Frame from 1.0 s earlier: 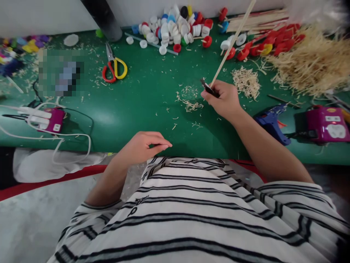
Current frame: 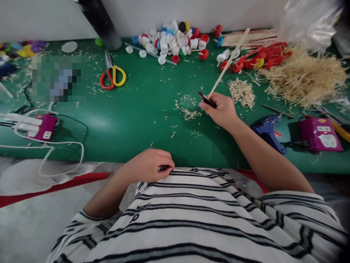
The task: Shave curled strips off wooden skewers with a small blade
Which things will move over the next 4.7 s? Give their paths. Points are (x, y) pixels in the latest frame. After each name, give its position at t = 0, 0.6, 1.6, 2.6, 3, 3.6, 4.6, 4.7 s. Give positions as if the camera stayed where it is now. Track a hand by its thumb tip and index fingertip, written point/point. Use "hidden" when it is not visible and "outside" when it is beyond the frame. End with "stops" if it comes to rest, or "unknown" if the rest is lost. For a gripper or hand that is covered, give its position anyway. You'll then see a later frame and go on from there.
long wooden skewer: (229, 64) (228, 64) (182, 95) (126, 85) (127, 86) (129, 87) stops
small black craft blade: (207, 101) (207, 100) (187, 122) (155, 148) (172, 121) (203, 147) (225, 121) (225, 122)
left hand: (170, 168)/(173, 172) (174, 130)/(176, 132) (187, 96)/(186, 100) (120, 79)/(124, 81) (121, 79)/(126, 83) (125, 81)/(129, 85) stops
right hand: (200, 104)/(205, 108) (202, 103)/(207, 108) (183, 126)/(189, 127) (163, 151)/(162, 152) (177, 122)/(177, 125) (205, 145)/(204, 148) (226, 120)/(224, 122) (227, 120)/(225, 123)

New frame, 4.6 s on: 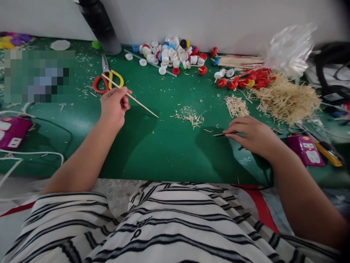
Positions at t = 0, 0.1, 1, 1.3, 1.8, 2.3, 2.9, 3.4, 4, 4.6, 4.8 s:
long wooden skewer: (130, 96) (129, 95) (121, 90) (95, 82) (98, 85) (102, 87) (129, 99) (130, 99) (129, 99) (133, 101) (133, 99)
small black craft blade: (225, 134) (224, 136) (191, 129) (140, 136) (188, 108) (181, 111) (214, 105) (225, 106) (172, 97) (233, 115) (229, 123)
left hand: (126, 88)/(130, 93) (126, 88)/(130, 92) (116, 82)/(120, 88) (80, 73)/(90, 78) (85, 76)/(92, 81) (91, 78)/(97, 82) (126, 91)/(130, 96) (127, 91)/(131, 96) (127, 91)/(131, 96) (131, 92)/(134, 98) (130, 93)/(134, 98)
right hand: (226, 133)/(223, 135) (227, 134)/(224, 136) (192, 131)/(191, 131) (148, 139)/(145, 140) (192, 112)/(190, 113) (186, 115)/(185, 114) (215, 111)/(214, 111) (228, 112)/(226, 111) (178, 103)/(175, 102) (233, 115)/(234, 114) (233, 128)/(232, 127)

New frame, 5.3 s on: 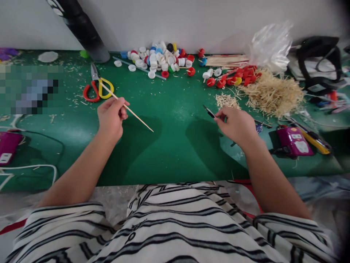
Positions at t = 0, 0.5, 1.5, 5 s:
long wooden skewer: (126, 107) (147, 114) stops
small black craft blade: (212, 115) (244, 100) hidden (282, 154)
left hand: (124, 99)/(127, 104) (148, 109)/(152, 113) (146, 106)/(147, 113) (148, 108)/(149, 112)
right hand: (217, 120)/(216, 119) (245, 107)/(245, 105) unknown

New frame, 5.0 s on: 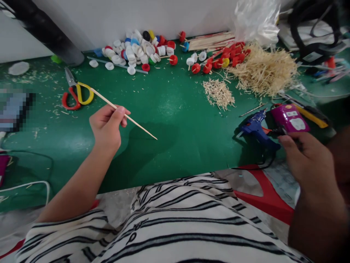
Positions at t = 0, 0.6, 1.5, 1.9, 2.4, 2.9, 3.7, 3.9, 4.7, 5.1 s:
long wooden skewer: (124, 114) (163, 90) (158, 89) (154, 90) (155, 77) (158, 74) (163, 70) (162, 71) stops
small black craft blade: (278, 134) (175, 102) (173, 112) (173, 121) (176, 110) (175, 108) (173, 108) (173, 109) (174, 114) (176, 115)
left hand: (126, 108)/(129, 112) (170, 85)/(165, 97) (164, 85)/(159, 98) (158, 83)/(156, 96) (160, 72)/(158, 88) (164, 70)/(160, 86) (167, 68)/(164, 84) (167, 68)/(163, 84) (164, 67)/(161, 84) (164, 68)/(159, 84)
right hand: (277, 140)/(281, 137) (185, 103)/(177, 102) (177, 114)/(172, 117) (175, 121)/(172, 123) (176, 112)/(175, 109) (177, 109)/(174, 108) (174, 109)/(180, 110) (175, 111)/(180, 112) (176, 114)/(182, 115) (179, 116)/(184, 116)

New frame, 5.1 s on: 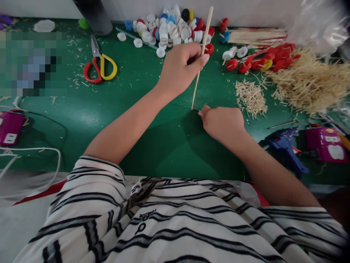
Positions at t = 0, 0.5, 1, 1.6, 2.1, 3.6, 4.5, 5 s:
left hand: (207, 56)/(196, 74) (207, 58)/(193, 72) (208, 57)/(195, 73) (210, 57)/(194, 72) (209, 59)/(192, 71) (205, 57)/(189, 67) stops

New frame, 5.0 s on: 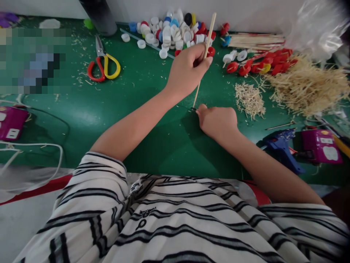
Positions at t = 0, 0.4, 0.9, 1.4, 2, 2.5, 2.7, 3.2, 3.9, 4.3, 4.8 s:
long wooden skewer: (204, 62) (207, 62) (204, 61) (206, 62) (206, 64) (209, 66) (208, 64) (207, 64) (201, 62) (196, 62) (196, 62)
left hand: (210, 59)/(193, 68) (213, 61)/(195, 70) (209, 57)/(196, 73) (210, 59)/(200, 72) (210, 64)/(196, 74) (209, 67)/(198, 73) (210, 66)/(196, 73) (210, 62)/(196, 73) (208, 57)/(190, 71) (204, 57)/(191, 78) (204, 57)/(186, 73)
right hand: (200, 112)/(203, 113) (203, 115)/(207, 117) (201, 109)/(204, 111) (198, 110)/(201, 111) (200, 112)/(202, 114) (204, 116)/(204, 114) (204, 115)/(207, 116) (205, 111)/(207, 105) (206, 115)/(196, 108) stops

